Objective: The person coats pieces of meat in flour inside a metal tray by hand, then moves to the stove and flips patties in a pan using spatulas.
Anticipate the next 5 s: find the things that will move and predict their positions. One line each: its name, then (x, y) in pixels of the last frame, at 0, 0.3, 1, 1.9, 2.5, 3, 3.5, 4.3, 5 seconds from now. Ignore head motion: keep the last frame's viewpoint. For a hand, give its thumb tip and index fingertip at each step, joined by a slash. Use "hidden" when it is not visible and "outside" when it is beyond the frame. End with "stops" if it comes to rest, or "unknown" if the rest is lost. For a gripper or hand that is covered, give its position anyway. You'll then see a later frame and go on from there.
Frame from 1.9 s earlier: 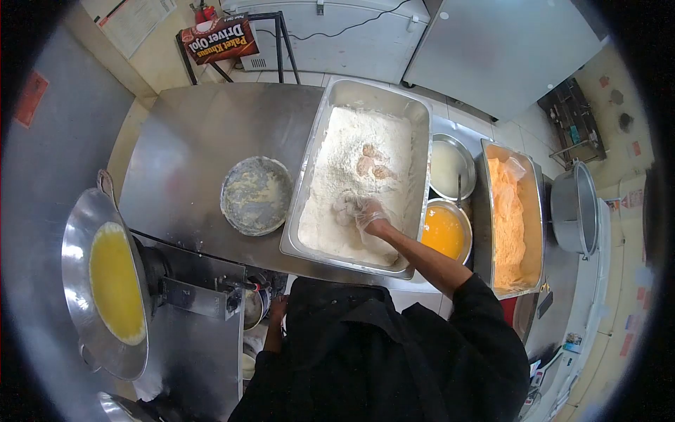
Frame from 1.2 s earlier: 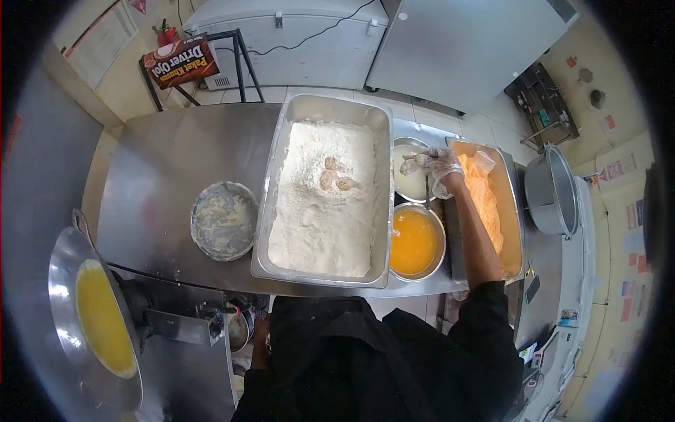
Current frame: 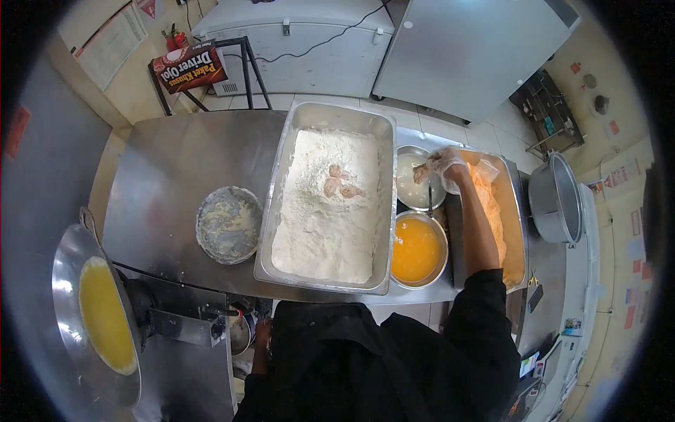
raw meat piece: (420, 174) (389, 172) hidden hidden hidden hidden hidden hidden hidden
right hand: (431, 164)/(430, 161) (405, 158)/(401, 151) (308, 196)/(298, 176) (322, 198)/(319, 170) (335, 208)/(336, 188) (309, 205)/(311, 180) (338, 221)/(338, 196) (322, 199)/(325, 182) (326, 184)/(330, 168)

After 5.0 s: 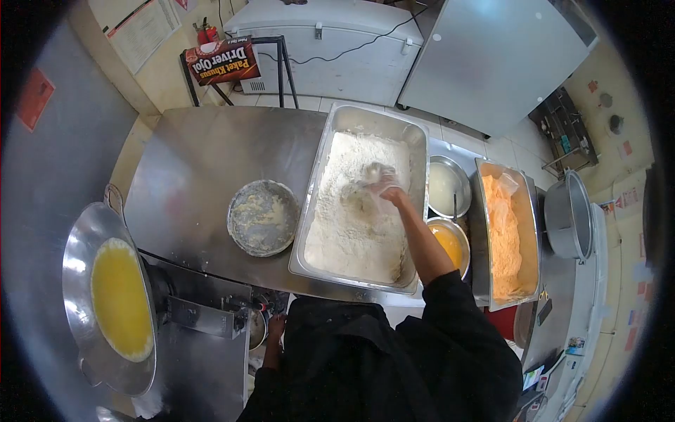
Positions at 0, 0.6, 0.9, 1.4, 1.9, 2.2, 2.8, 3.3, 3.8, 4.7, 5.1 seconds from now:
right hand: (363, 185)/(366, 171) (372, 193)/(372, 183) (371, 211)/(375, 200) (357, 197)/(361, 184) (340, 189)/(345, 176) (355, 198)/(359, 170) (346, 201)/(351, 172) (370, 183)/(369, 174) (371, 194)/(369, 185) (373, 194)/(374, 177) (369, 199)/(373, 176)

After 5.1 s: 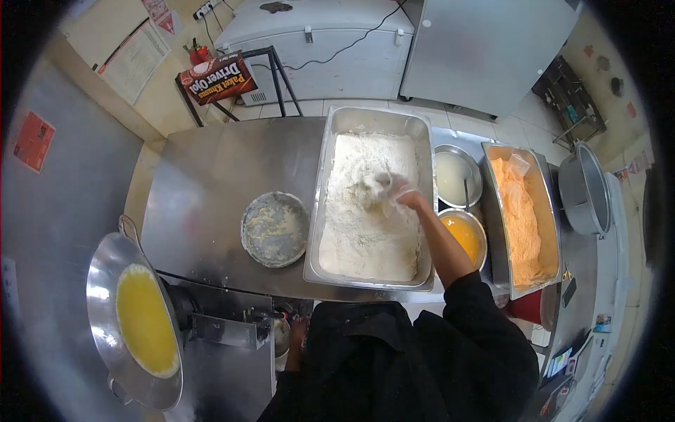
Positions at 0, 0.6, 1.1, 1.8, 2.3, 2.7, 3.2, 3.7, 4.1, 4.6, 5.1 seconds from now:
right hand: (378, 199)/(379, 175) (373, 178)/(372, 170) (380, 196)/(384, 185) (361, 188)/(366, 177) (374, 204)/(386, 181) (356, 197)/(370, 168) (378, 183)/(372, 175) (375, 204)/(384, 186) (365, 201)/(372, 183) (377, 204)/(381, 187) (360, 204)/(368, 173)

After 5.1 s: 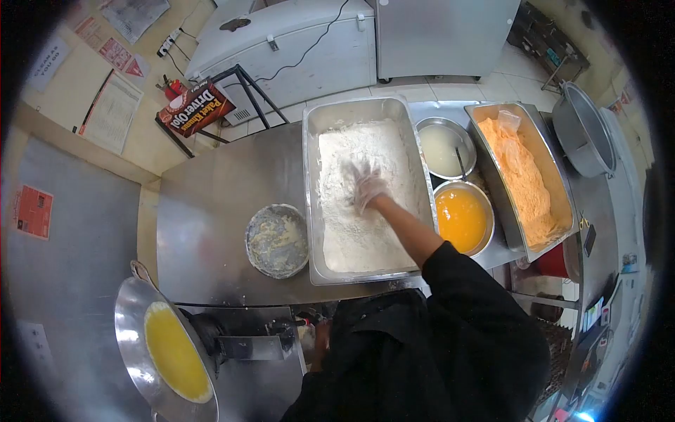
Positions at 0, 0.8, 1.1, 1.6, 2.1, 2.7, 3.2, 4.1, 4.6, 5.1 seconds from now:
right hand: (353, 198)/(354, 166) (356, 184)/(360, 172) (355, 204)/(359, 175) (352, 183)/(353, 155) (351, 178)/(358, 172) (370, 177)/(371, 167) (380, 213)/(382, 199) (345, 190)/(350, 157) (369, 173)/(363, 167) (357, 189)/(355, 178)

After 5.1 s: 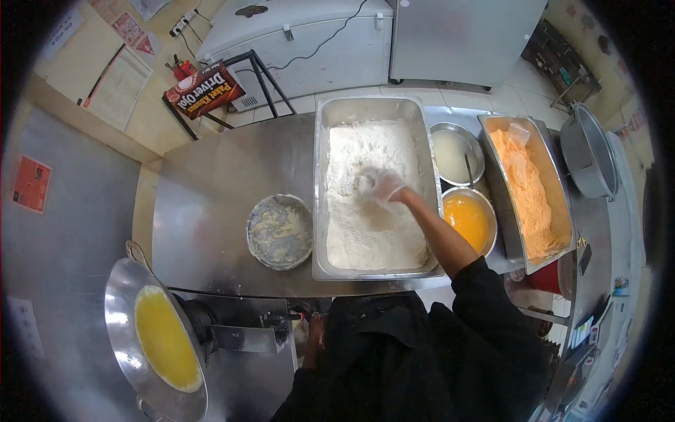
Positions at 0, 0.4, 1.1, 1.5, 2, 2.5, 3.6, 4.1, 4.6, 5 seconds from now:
left hand: (326, 314)/(324, 318) (323, 316)/(325, 319) (325, 314)/(325, 317) (325, 312)/(326, 315) (326, 311)/(326, 314) (323, 312)/(325, 315) (324, 315)/(326, 318) (324, 316)/(326, 319) (325, 324)/(328, 323) (349, 337)/(352, 340)
right hand: (367, 186)/(366, 175) (385, 167)/(386, 161) (376, 190)/(374, 177) (373, 182)/(373, 174) (381, 179)/(375, 173) (368, 170)/(366, 161) (380, 200)/(367, 180) (387, 199)/(376, 189) (376, 201)/(357, 194) (361, 220)/(343, 211)

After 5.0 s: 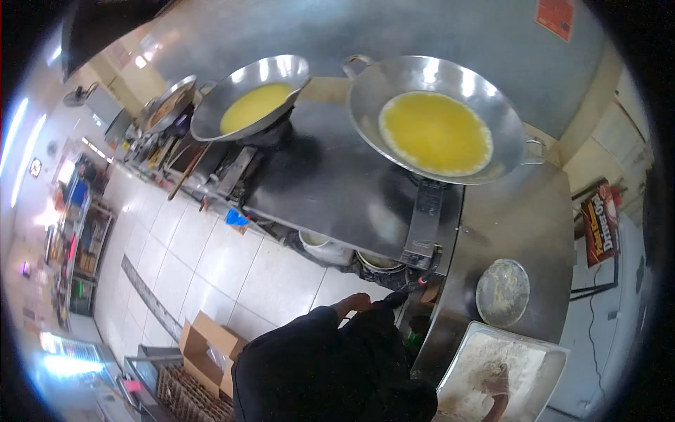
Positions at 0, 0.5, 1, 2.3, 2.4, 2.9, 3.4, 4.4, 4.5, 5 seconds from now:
left hand: (369, 308)/(364, 308) (351, 323)/(352, 320) (365, 314)/(363, 315) (207, 307)/(209, 311) (203, 307)/(206, 310) (170, 250)/(173, 252) (149, 174)/(154, 177) (171, 229)/(172, 228) (166, 239)/(167, 239) (190, 236)/(191, 236)
right hand: (484, 370)/(495, 356) (505, 393)/(520, 381) (501, 404)/(514, 394) (249, 276)/(250, 275) (230, 261)/(232, 259) (172, 213)/(174, 213) (169, 201)/(173, 198) (157, 234)/(162, 233) (160, 238)/(165, 236) (167, 263)/(178, 261)

